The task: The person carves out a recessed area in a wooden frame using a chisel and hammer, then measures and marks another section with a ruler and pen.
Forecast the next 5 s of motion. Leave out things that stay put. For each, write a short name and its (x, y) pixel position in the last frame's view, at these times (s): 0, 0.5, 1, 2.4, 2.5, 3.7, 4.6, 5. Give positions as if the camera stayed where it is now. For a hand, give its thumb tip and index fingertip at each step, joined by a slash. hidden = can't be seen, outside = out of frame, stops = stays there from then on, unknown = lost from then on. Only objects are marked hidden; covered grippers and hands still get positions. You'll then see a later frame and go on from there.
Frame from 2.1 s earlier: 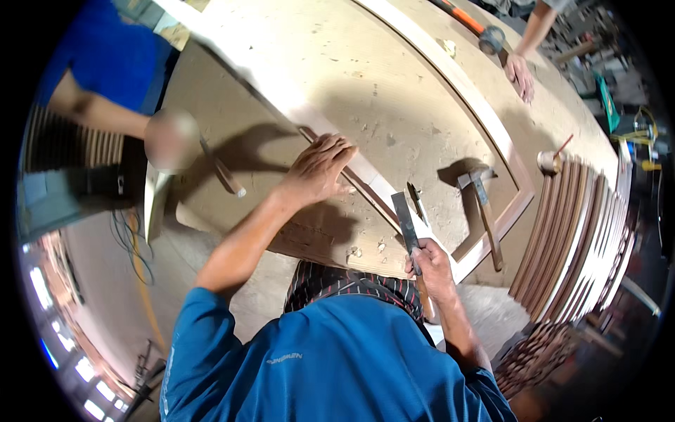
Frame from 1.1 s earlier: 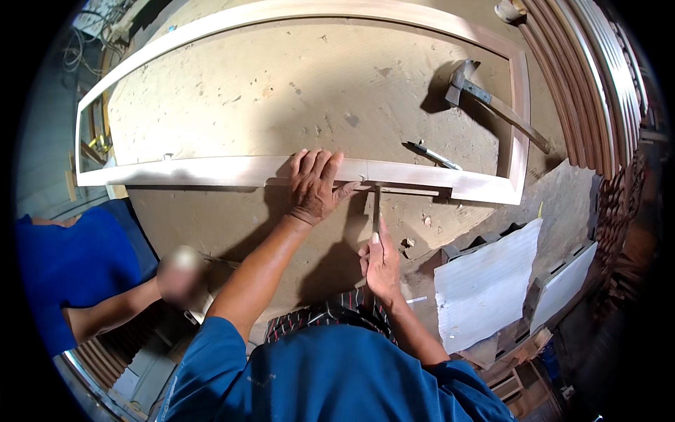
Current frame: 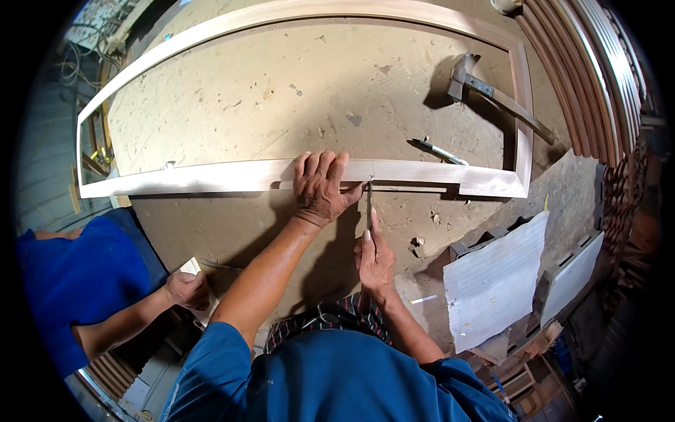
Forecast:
long flat chisel with wooden handle: (369, 219) (370, 220) (371, 220) (371, 221) (369, 220) (362, 223) (351, 248) (358, 242)
right hand: (366, 236)/(373, 213) (366, 239)/(374, 213) (365, 241)/(375, 213) (364, 239)/(374, 214) (364, 237)/(374, 212) (362, 236)/(363, 217) (348, 284)/(356, 258) (352, 286)/(366, 258)

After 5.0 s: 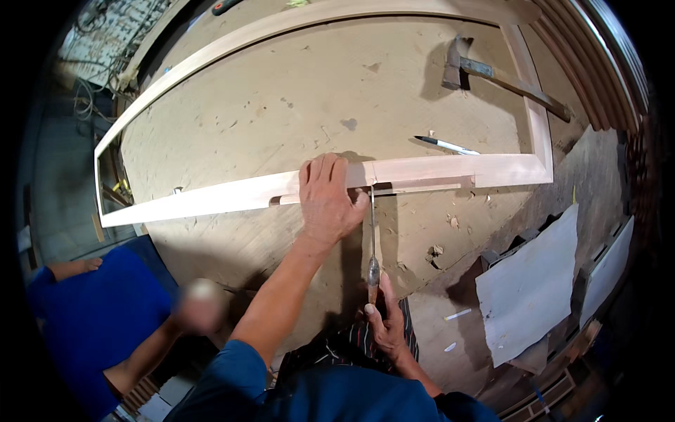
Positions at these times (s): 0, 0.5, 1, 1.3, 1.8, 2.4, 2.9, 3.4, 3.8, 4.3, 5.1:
long flat chisel with wooden handle: (373, 258) (381, 257) (391, 255) (387, 251) (379, 251) (459, 247) (457, 188) (457, 186) (454, 179) (447, 86) (440, 96)
left hand: (358, 191)/(347, 166) (363, 189)/(349, 170) (363, 188)/(350, 170) (364, 189)/(352, 166) (363, 186)/(351, 164) (376, 176)/(354, 158) (336, 180)/(315, 168) (396, 198)/(342, 155) (396, 183)/(341, 151) (281, 261)/(255, 284) (400, 280)/(382, 272)
right hand: (368, 306)/(382, 275) (373, 301)/(386, 274) (389, 300)/(398, 271) (389, 295)/(397, 261) (386, 292)/(393, 259) (459, 285)/(463, 259) (498, 248)/(489, 208) (504, 189)/(492, 172) (500, 180)/(487, 166) (485, 107)/(479, 93) (519, 107)/(515, 104)

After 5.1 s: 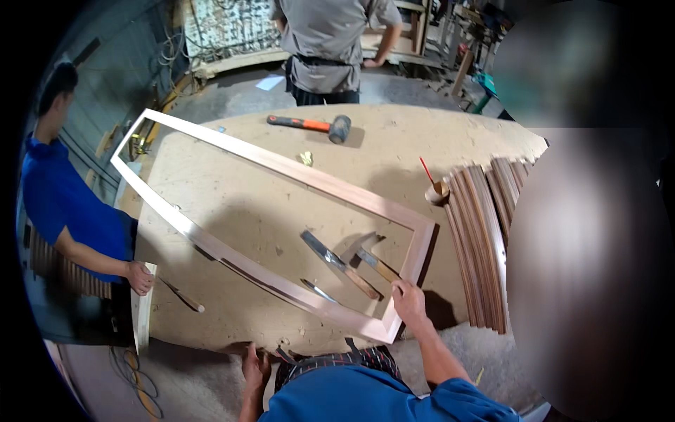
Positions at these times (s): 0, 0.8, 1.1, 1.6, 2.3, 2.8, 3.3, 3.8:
white pen with black tip: (317, 290) (317, 290) (317, 290) (317, 290) (315, 281) (350, 289) (380, 277) (410, 269)
left hand: (265, 356)/(257, 345) (265, 349)/(264, 347) (280, 365)/(283, 363) (285, 389)/(280, 388) (280, 378)/(278, 378) (255, 365)/(255, 362) (266, 299)/(268, 305) (261, 292)/(260, 300)
right hand: (393, 288)/(393, 285) (455, 270)/(454, 266) (389, 300)/(389, 296) (347, 284)/(347, 262) (325, 283)/(325, 275) (353, 286)/(352, 276) (383, 275)/(385, 263) (394, 263)/(394, 255)

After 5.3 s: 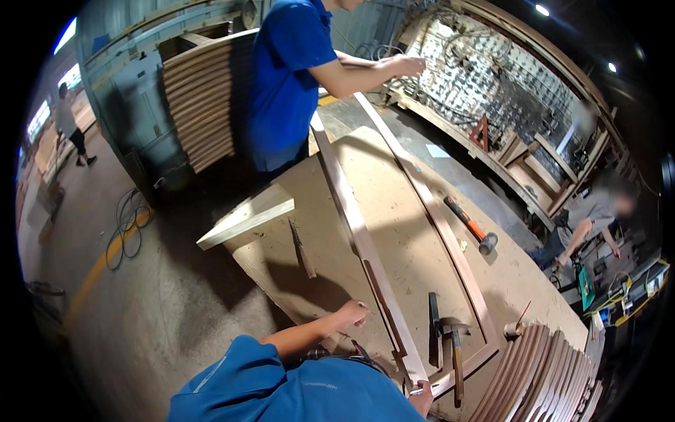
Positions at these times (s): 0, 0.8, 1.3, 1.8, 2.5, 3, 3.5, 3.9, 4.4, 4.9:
white pen with black tip: (416, 391) (407, 379) (409, 378) (413, 331) (405, 342) (412, 346) (481, 338) (421, 336) (413, 357) (408, 354)
metal square ruler with red handle: hidden hidden hidden (598, 265) (598, 265) (598, 265) (463, 323) (453, 300) (419, 286) (420, 288)
left hand: (368, 310)/(367, 315) (311, 307)/(313, 308) (312, 309)/(314, 309) (391, 313)/(404, 310) (398, 329)/(405, 330) (406, 333)/(409, 334) (394, 326)/(387, 306) (393, 351)/(394, 341) (365, 313)/(365, 308) (365, 313)/(367, 310)
right hand: (416, 385)/(420, 382) (409, 374)/(411, 372) (410, 371)/(412, 370) (391, 333)/(393, 324) (387, 350)/(391, 345) (397, 354)/(400, 348) (475, 321)/(473, 318) (409, 321)/(397, 318) (403, 351)/(401, 348) (396, 351)/(397, 346)

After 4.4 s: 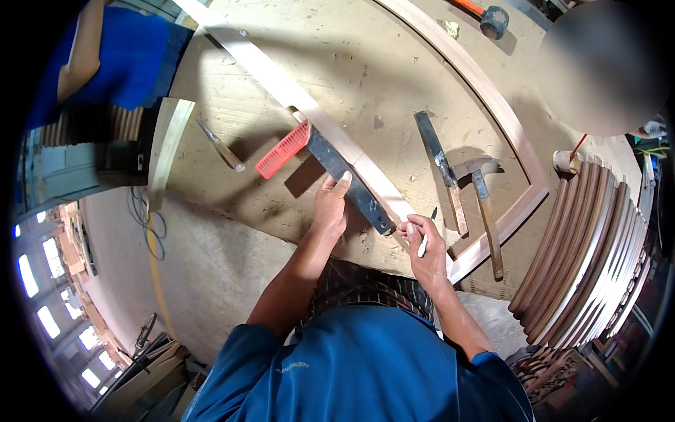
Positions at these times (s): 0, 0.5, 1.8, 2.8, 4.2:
white pen with black tip: (427, 233) (421, 226) (400, 215) (419, 208) (406, 223)
metal square ruler with red handle: (332, 164) (346, 161) (375, 124) (435, 69) (398, 180)
left hand: (347, 175)/(348, 165) (350, 172)/(353, 166) (344, 178)/(346, 170) (318, 185)/(319, 178) (355, 190)/(354, 195)
right hand: (409, 227)/(408, 218) (402, 224)/(404, 213) (382, 228)/(386, 205) (394, 218)/(402, 196) (389, 235)/(391, 215)

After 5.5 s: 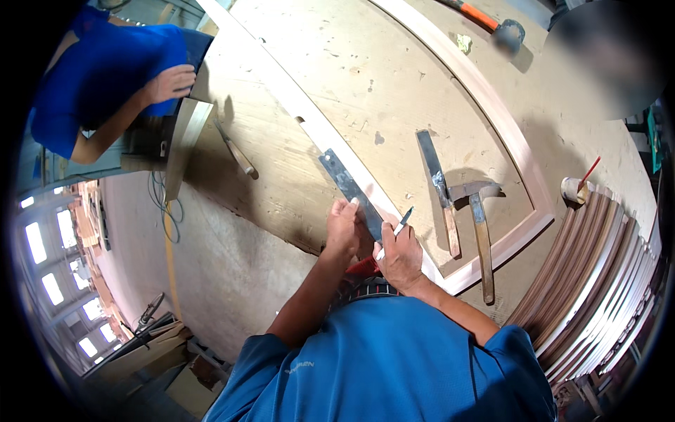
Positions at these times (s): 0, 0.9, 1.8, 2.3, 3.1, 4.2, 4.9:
white pen with black tip: (394, 233) (405, 231) (384, 224) (383, 224) (387, 226) (404, 234) (407, 238)
metal square ruler with red handle: (356, 198) (331, 193) (336, 182) (335, 178) (337, 178) stops
left hand: (354, 199)/(353, 202) (350, 232)/(356, 218) (333, 171)/(337, 161) (329, 163)/(333, 155) (339, 166)/(337, 160) (345, 170)/(348, 164) (345, 168)/(349, 164)
right hand: (382, 243)/(388, 224) (379, 241)/(380, 223) (369, 237)/(370, 216) (374, 232)/(371, 215) (376, 235)/(373, 218) (387, 246)/(389, 223) (390, 246)/(390, 232)

